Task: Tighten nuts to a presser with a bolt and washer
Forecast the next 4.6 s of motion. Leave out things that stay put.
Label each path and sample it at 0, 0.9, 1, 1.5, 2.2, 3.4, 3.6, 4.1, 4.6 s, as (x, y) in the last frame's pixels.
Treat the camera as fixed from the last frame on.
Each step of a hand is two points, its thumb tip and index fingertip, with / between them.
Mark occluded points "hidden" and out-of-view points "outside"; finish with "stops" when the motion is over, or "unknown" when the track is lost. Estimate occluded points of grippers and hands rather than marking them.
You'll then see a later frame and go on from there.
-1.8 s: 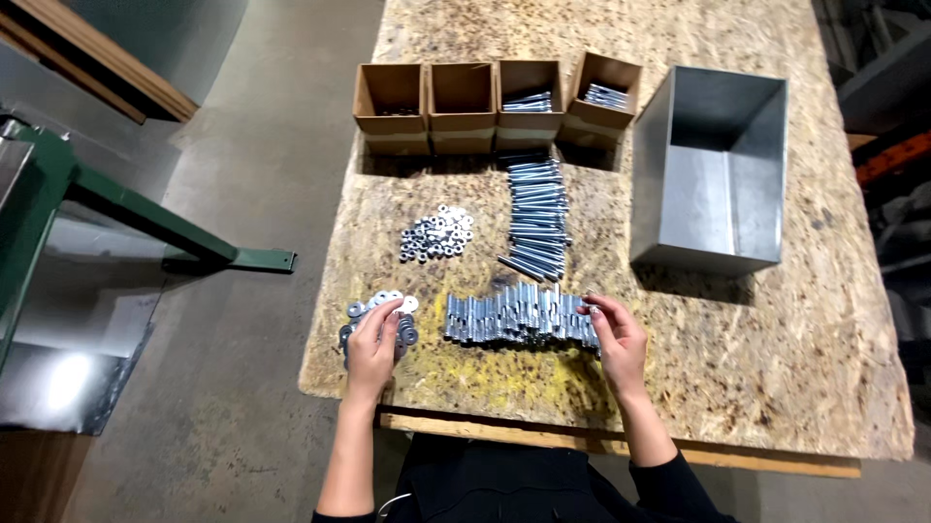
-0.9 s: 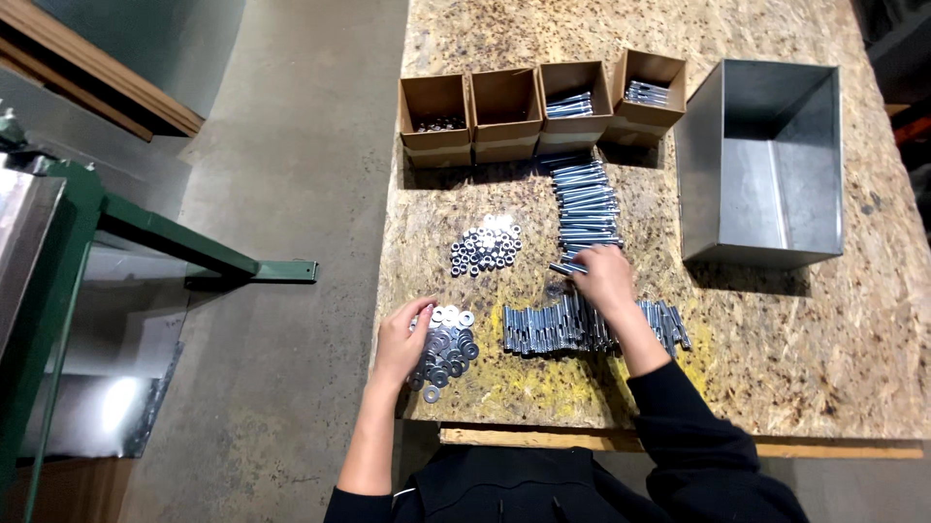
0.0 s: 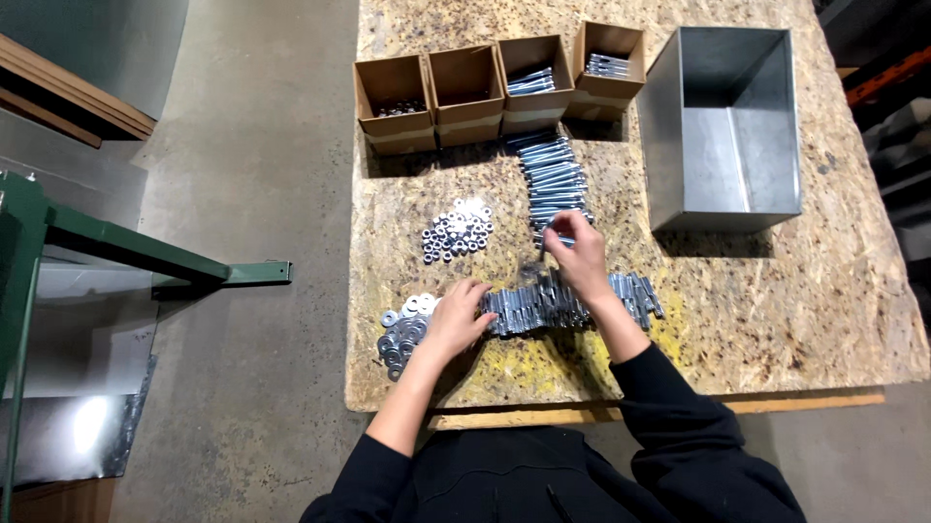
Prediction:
long steel bolt: (561, 240) (595, 298) (593, 297) (580, 316) (571, 343) (549, 328) (545, 319) (546, 297) (548, 296)
metal presser sleeve: hidden hidden (490, 302) (518, 320) (549, 348) (541, 325) (537, 315) (538, 295) (543, 293)
flat steel washer: hidden hidden hidden hidden hidden (410, 295) (480, 293) (539, 292) (536, 289)
left hand: (494, 316)/(492, 288) (501, 293)/(493, 299) (499, 291)/(492, 298) (530, 324)/(529, 308) (570, 355)/(566, 342) (420, 302)/(414, 298) (478, 295)/(477, 288) (538, 305)/(538, 295) (456, 267)/(444, 255)
right hand: (539, 240)/(543, 229) (592, 313)/(591, 292) (592, 310)/(590, 289) (589, 319)/(578, 308) (571, 349)/(558, 319) (554, 333)/(553, 326) (553, 325)/(546, 313) (549, 305)/(543, 295) (554, 306)/(551, 295)

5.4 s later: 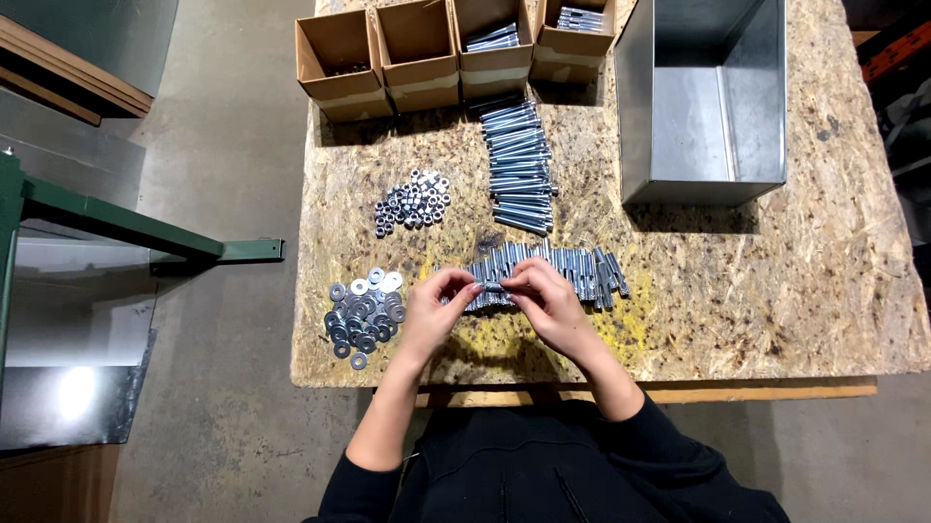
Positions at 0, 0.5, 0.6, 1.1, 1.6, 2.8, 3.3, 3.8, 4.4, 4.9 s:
long steel bolt: (495, 286) (497, 293) (495, 292) (495, 290) (496, 296) (551, 281) (682, 148) (647, 84) (647, 75) hidden
metal presser sleeve: (490, 286) (492, 292) (490, 291) (491, 290) (490, 296) (548, 279) (682, 145) (647, 80) (647, 71) hidden
flat steel washer: (480, 286) (480, 287) (480, 288) hidden hidden hidden (681, 135) (648, 72) hidden hidden
steel hex nut: (474, 286) (478, 288) (474, 287) (478, 289) (478, 292) (533, 270) (681, 131) (648, 68) hidden hidden
left hand: (482, 290)/(477, 284) (481, 302)/(491, 293) (471, 290)/(478, 273) (479, 294)/(481, 283) (475, 291)/(478, 304) (536, 276)/(524, 278) (546, 240)/(545, 250) (508, 239)/(512, 244) (489, 241)/(493, 242) (490, 254)/(494, 256)
right hand: (511, 295)/(505, 285) (506, 300)/(499, 290) (506, 300)/(498, 290) (506, 298)/(498, 288) (504, 301)/(498, 293) (557, 290)/(553, 281) (679, 169)/(681, 154) (644, 94)/(648, 96) (651, 68)/(667, 66) (720, 122)/(729, 113)

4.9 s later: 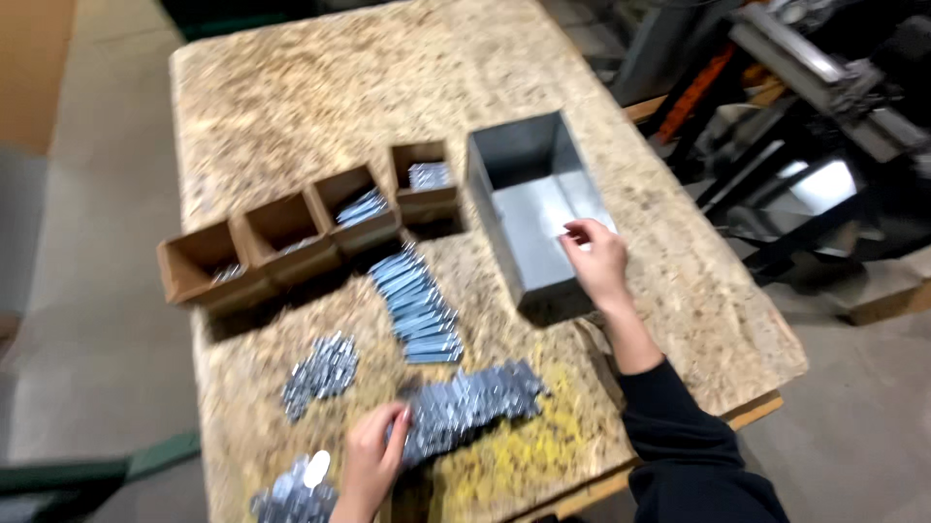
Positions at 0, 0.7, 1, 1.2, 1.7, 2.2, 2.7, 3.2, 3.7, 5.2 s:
long steel bolt: hidden hidden hidden hidden (436, 321) (493, 335) (479, 375) (432, 410) (426, 423) (422, 417)
metal presser sleeve: hidden hidden hidden hidden hidden hidden (367, 417) (359, 440) (360, 450) (413, 419)
left hand: (404, 416)/(409, 414) (362, 490)/(366, 483) (368, 478)/(371, 474) (371, 475)/(374, 471) (400, 443)/(403, 434) (462, 440)/(442, 380) (363, 437)/(364, 398) (348, 441)/(353, 437) (358, 444)/(366, 439) (303, 464)/(292, 461)
right hand: (558, 237)/(562, 227) (518, 380)/(513, 367) (472, 343)/(469, 332) (442, 325)/(443, 309) (452, 320)/(451, 315) (516, 344)/(514, 339) (505, 379)/(504, 373) (467, 409)/(470, 397) (462, 417)/(464, 406) (446, 406)/(434, 411)

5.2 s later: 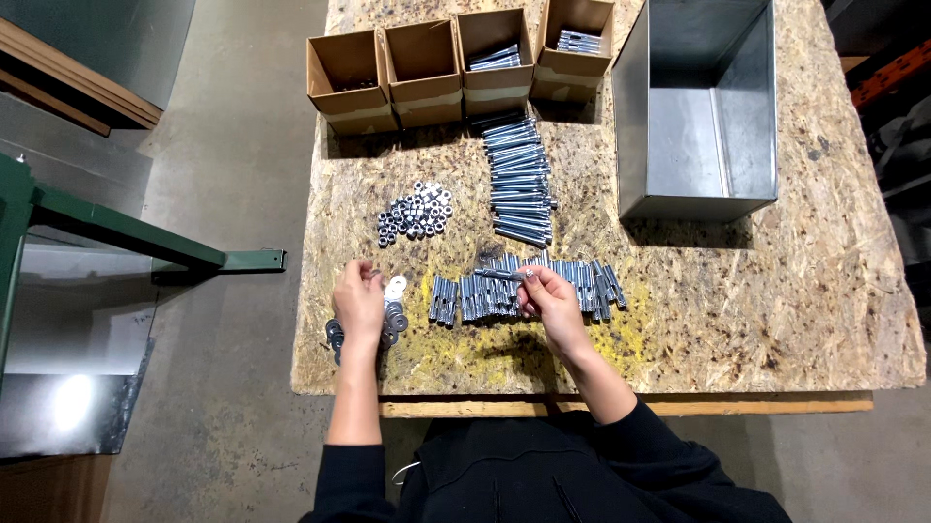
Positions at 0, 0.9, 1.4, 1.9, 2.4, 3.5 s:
flat steel washer: (372, 272) (483, 263) (478, 262) (473, 269) (475, 277) (482, 275)
steel hex nut: hidden hidden (378, 241) (457, 266) (469, 277) (476, 275)
left hand: (384, 282)/(377, 276) (481, 272)/(482, 244) (393, 252)/(377, 234) (455, 268)/(453, 257) (471, 278)/(468, 290) (472, 270)/(475, 270)

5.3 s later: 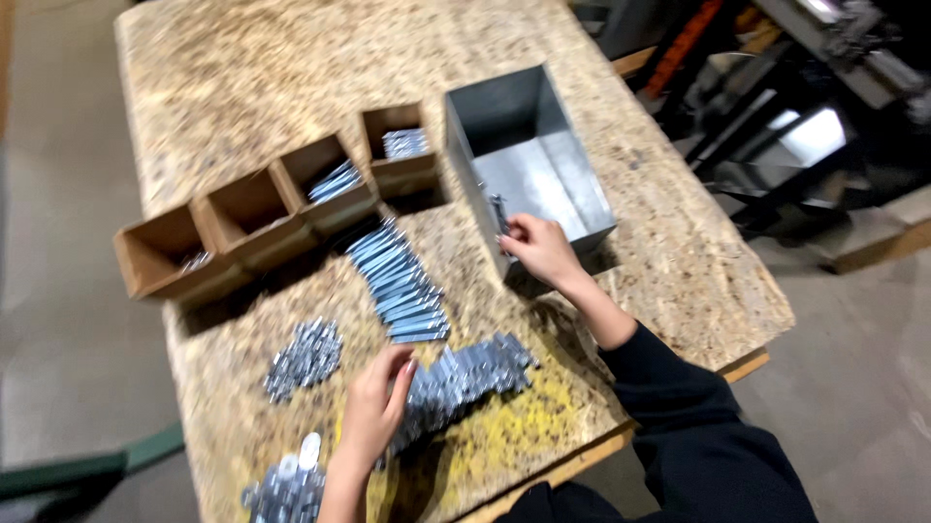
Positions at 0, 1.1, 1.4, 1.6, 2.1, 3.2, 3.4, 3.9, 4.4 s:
long steel bolt: (502, 221) (483, 168) (480, 174) (480, 174) (480, 174) hidden hidden hidden hidden
metal presser sleeve: (500, 215) (482, 165) (478, 173) (478, 173) (478, 173) hidden hidden hidden hidden
flat steel washer: (496, 202) (479, 151) (471, 156) (471, 156) hidden hidden hidden hidden hidden
steel hex nut: (495, 198) (478, 149) (470, 153) (470, 153) hidden hidden hidden hidden hidden
metal presser sleeve: hidden hidden hidden hidden hidden (432, 412) (371, 416) (309, 418) (305, 422)
right hand: (500, 240)/(503, 240) (483, 174)/(489, 165) (498, 180)/(492, 166) (511, 185)/(500, 170) (534, 324)/(528, 312) (452, 425)/(453, 416) (421, 398)/(420, 392) (403, 285)/(412, 277) (417, 263)/(421, 261)

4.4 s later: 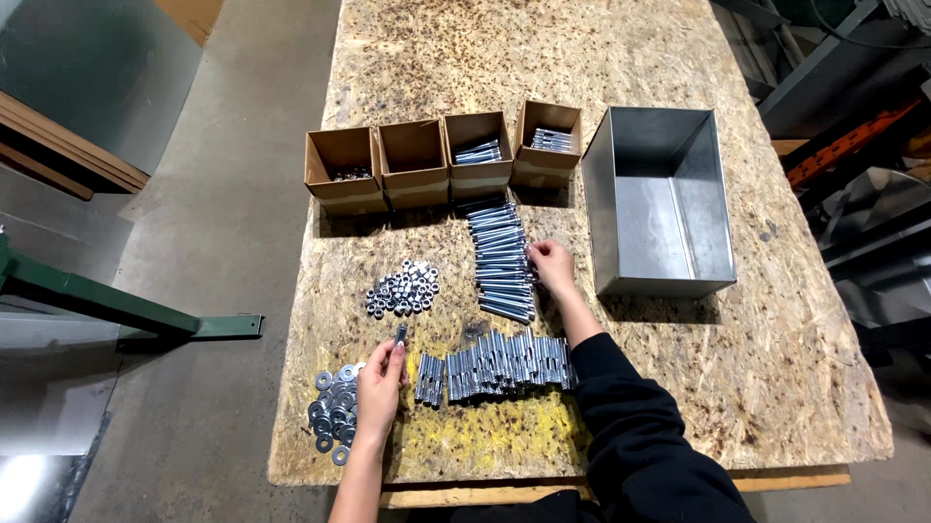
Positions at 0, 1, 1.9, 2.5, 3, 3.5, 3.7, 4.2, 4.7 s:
metal presser sleeve: (400, 336) (449, 344) (494, 357) (480, 369) (478, 357) (482, 350) (481, 351) (478, 357) (481, 364)
long steel bolt: (509, 256) (496, 335) (503, 357) (489, 367) (485, 359) (489, 353) (488, 353) (486, 359) (489, 364)
flat steel washer: hidden hidden hidden (383, 352) (459, 357) (466, 346) (465, 349) (462, 354) (464, 363)
steel hex nut: hidden hidden hidden hidden hidden hidden (366, 299) (365, 309) (457, 363)
left hand: (402, 350)/(411, 353) (449, 351)/(448, 341) (379, 353)/(377, 342) (395, 355)/(388, 355) (453, 368)/(460, 342) (396, 319)/(387, 301) (373, 312)/(368, 294) (378, 316)/(373, 312) (456, 368)/(457, 359)
right hand: (528, 246)/(531, 247) (534, 332)/(536, 326) (524, 355)/(511, 351) (514, 365)/(501, 360) (509, 362)/(498, 352) (509, 358)/(498, 348) (509, 359)/(498, 350) (508, 362)/(497, 353) (513, 365)/(499, 356)

